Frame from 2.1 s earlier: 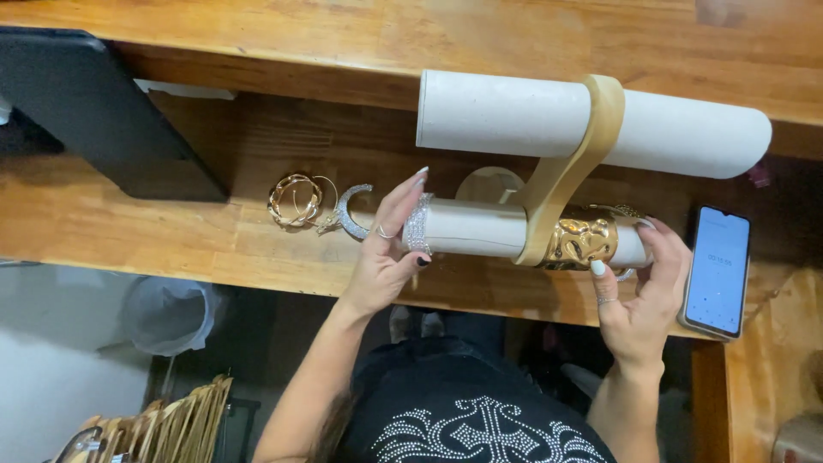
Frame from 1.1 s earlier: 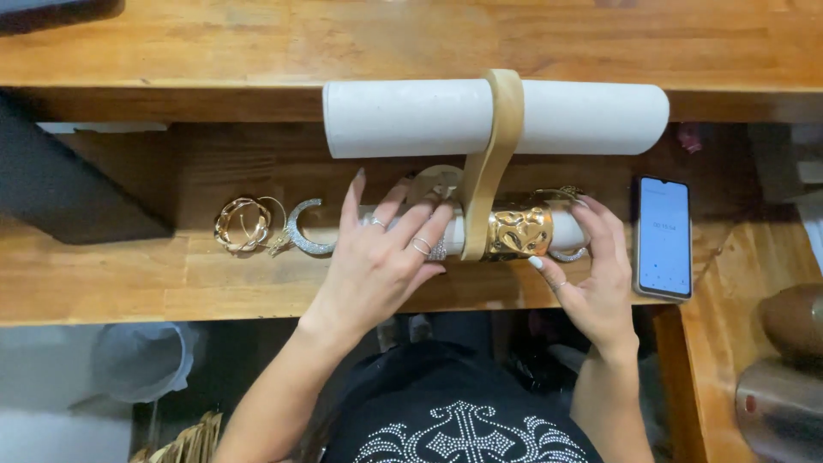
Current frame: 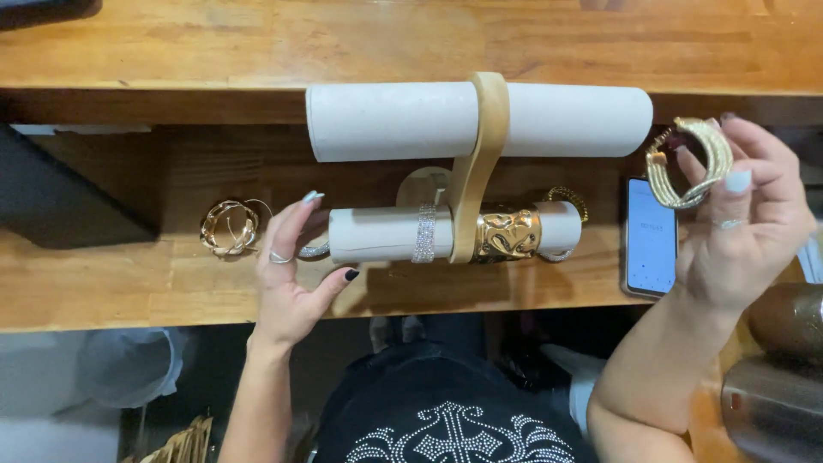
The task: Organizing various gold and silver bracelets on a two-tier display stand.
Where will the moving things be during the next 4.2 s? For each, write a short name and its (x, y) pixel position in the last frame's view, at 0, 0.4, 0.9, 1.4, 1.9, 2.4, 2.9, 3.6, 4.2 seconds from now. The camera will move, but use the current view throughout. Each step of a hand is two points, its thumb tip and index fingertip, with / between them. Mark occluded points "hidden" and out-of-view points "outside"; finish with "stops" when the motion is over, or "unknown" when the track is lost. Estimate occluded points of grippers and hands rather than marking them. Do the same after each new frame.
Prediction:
gold rope knot cuff: (688, 163) (630, 132) (626, 126) (528, 127) (517, 125) stops
thick silver rhinestone cuff: (314, 244) (314, 244) (314, 244) (314, 244) (314, 244) (293, 237) (284, 246) (318, 230) (360, 228)
left hand: (346, 263)/(315, 202) (337, 245)/(338, 204) (340, 247)/(340, 206) (347, 250)/(347, 208) (268, 251)/(262, 242) (313, 247)/(308, 239) (307, 254)/(302, 246) (344, 257)/(317, 194) (375, 259)/(355, 206)
right hand: (733, 171)/(716, 162) (668, 116)/(661, 119) (601, 160)/(648, 95) (518, 165)/(543, 89) (637, 174)/(666, 219) (574, 232)/(604, 201) (540, 249)/(555, 205) (519, 253)/(531, 209) (516, 256)/(528, 211)

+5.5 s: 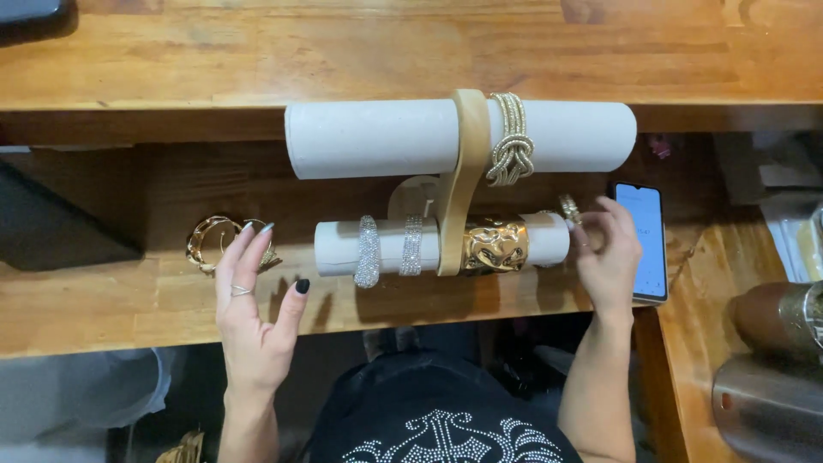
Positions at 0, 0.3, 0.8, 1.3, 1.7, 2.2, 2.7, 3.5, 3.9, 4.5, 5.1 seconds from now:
gold beaded bracelet: (570, 211) (570, 223) (547, 239) (539, 232) stops
thin gold wire bangle: (253, 244) (253, 244) (253, 244) (253, 244) (253, 244) (233, 230) (254, 224) (292, 124) (326, 122) (357, 132) (369, 139)
left hand: (300, 282)/(270, 232) (331, 277)/(310, 225) (341, 277)/(316, 227) (272, 273)/(225, 238) (263, 262)/(260, 261) (218, 250)/(216, 245) (243, 243)/(248, 231) (293, 157)/(283, 140) (323, 159)/(284, 130) (351, 170)/(297, 102) (382, 166)/(344, 119)
right hand: (579, 229)/(581, 222) (582, 244)/(584, 236) (544, 264)/(576, 199) (603, 238)/(623, 202) (606, 247)/(637, 230) (591, 249)/(617, 232) (578, 263)/(602, 247) (524, 271)/(563, 216) (512, 263)/(531, 217) (517, 264)/(531, 217) (511, 258)/(526, 212)

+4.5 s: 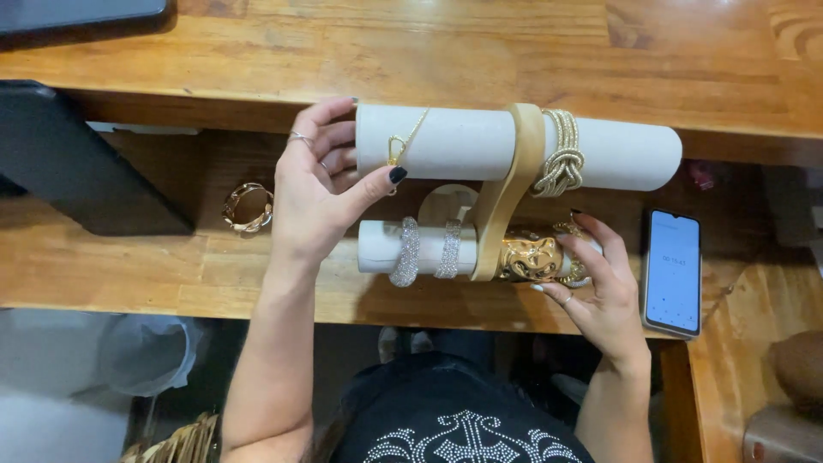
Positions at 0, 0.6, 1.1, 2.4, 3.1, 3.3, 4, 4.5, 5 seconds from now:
thin gold wire bangle: (405, 141) (415, 148) (426, 148) (434, 151) stops
silver crystal and pearl bracelet: hidden hidden hidden (709, 157) (646, 149) (645, 162) (608, 157) stops
gold chain-link bangle: (248, 207) (248, 207) (248, 207) (248, 207) (248, 207) (248, 207) (248, 207) (248, 207) (226, 213)
left hand: (395, 176)/(353, 110) (424, 175)/(392, 129) (437, 196)/(412, 157) (396, 184)/(432, 120) (383, 174)/(415, 123) (384, 169)/(419, 123) (315, 194)/(282, 148) (280, 259)/(235, 223) (256, 230)/(257, 230)
right hand: (544, 283)/(562, 238) (538, 276)/(558, 232) (541, 284)/(571, 228) (732, 183)/(733, 174) (618, 197)/(661, 118) (619, 202)/(657, 127) (693, 245)/(704, 236) (546, 292)/(561, 276) (621, 274)/(639, 264)

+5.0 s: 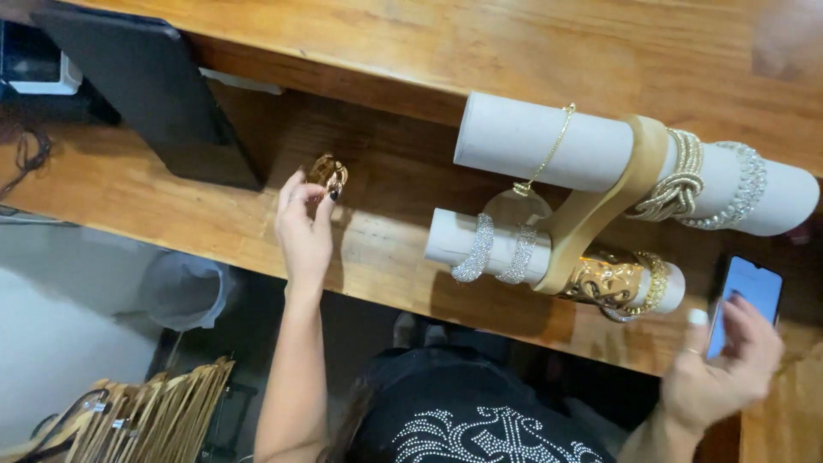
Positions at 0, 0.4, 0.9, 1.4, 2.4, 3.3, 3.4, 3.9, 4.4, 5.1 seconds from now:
gold chain-link bangle: (327, 177) (483, 283) (523, 280) (476, 291) (532, 150) (514, 136) (510, 137) (525, 147) (510, 144) (510, 144)
slim silver rhinestone cuff: (619, 314) (619, 314) (619, 314) (619, 314) (619, 314) (619, 314) (619, 314) (619, 314) (619, 314) (689, 277)
left hand: (329, 197)/(329, 197) (410, 293)/(422, 274) (439, 270)/(447, 255) (437, 324)/(438, 279) (545, 141)/(518, 134) (499, 211)/(526, 75) (484, 190)/(521, 80) (509, 204)/(565, 105) (551, 194)/(580, 97) (455, 251)/(444, 203)
right hand: (701, 315)/(724, 308) (578, 317)/(620, 241) (515, 247)/(489, 237) (478, 254)/(455, 242) (498, 187)/(487, 179) (785, 263)/outside (736, 238)/outside (711, 225)/(767, 169) (772, 333)/(811, 307) (696, 307)/(696, 303)

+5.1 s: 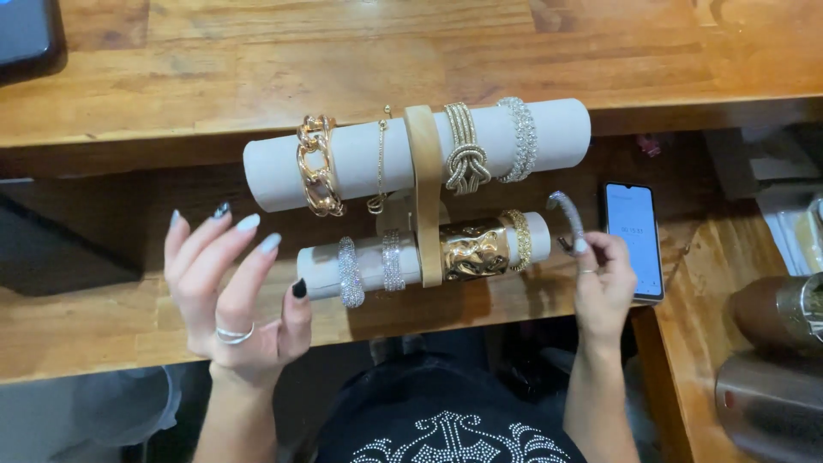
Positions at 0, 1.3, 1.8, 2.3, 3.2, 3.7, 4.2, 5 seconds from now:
slim silver rhinestone cuff: (567, 219) (538, 238) (546, 231) (548, 234) (552, 230) (550, 229) (545, 232) (542, 245)
left hand: (298, 291)/(274, 248) (339, 291)/(307, 238) (338, 286)/(312, 238) (335, 285)/(312, 243) (343, 286)/(317, 245) (338, 289)/(318, 249) (339, 291)/(319, 250) (337, 287)/(286, 262)
right hand: (580, 244)/(580, 239) (539, 270)/(549, 198) (563, 243)/(533, 201) (542, 249)/(558, 202) (547, 252)/(570, 219) (544, 249)/(576, 226) (537, 267)/(567, 225) (549, 285)/(580, 264)

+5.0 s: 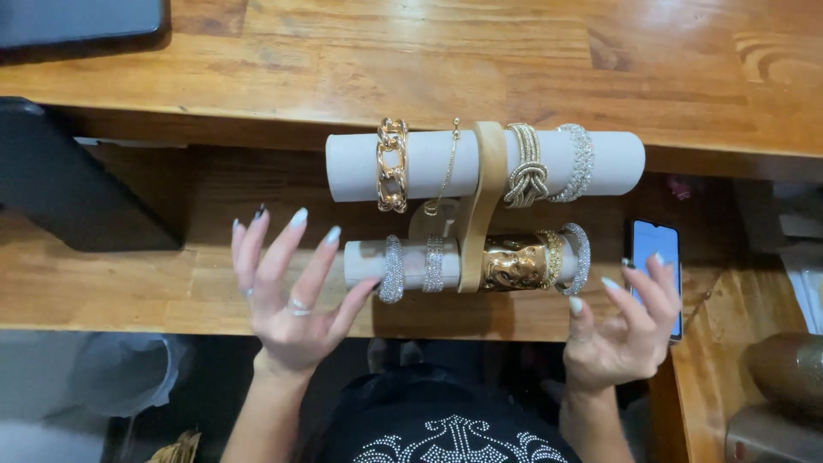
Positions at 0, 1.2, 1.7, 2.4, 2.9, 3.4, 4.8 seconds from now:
silver crystal and pearl bracelet: (576, 163) (576, 163) (576, 163) (576, 163) (597, 178) (670, 178) (537, 231)
gold chain-link bangle: (391, 165) (317, 168) (315, 227) (323, 245) stops
left hand: (377, 276)/(337, 245) (339, 204)/(329, 131) (333, 254)/(301, 206) (310, 255)/(282, 214) (386, 184)/(357, 120) (374, 178)/(354, 126) (390, 293)/(390, 241)
right hand: (581, 302)/(612, 286) (561, 196)/(554, 136) (551, 209)/(572, 137) (558, 210)/(591, 136) (554, 204)/(572, 138) (624, 200)/(670, 146) (465, 301)/(460, 256)

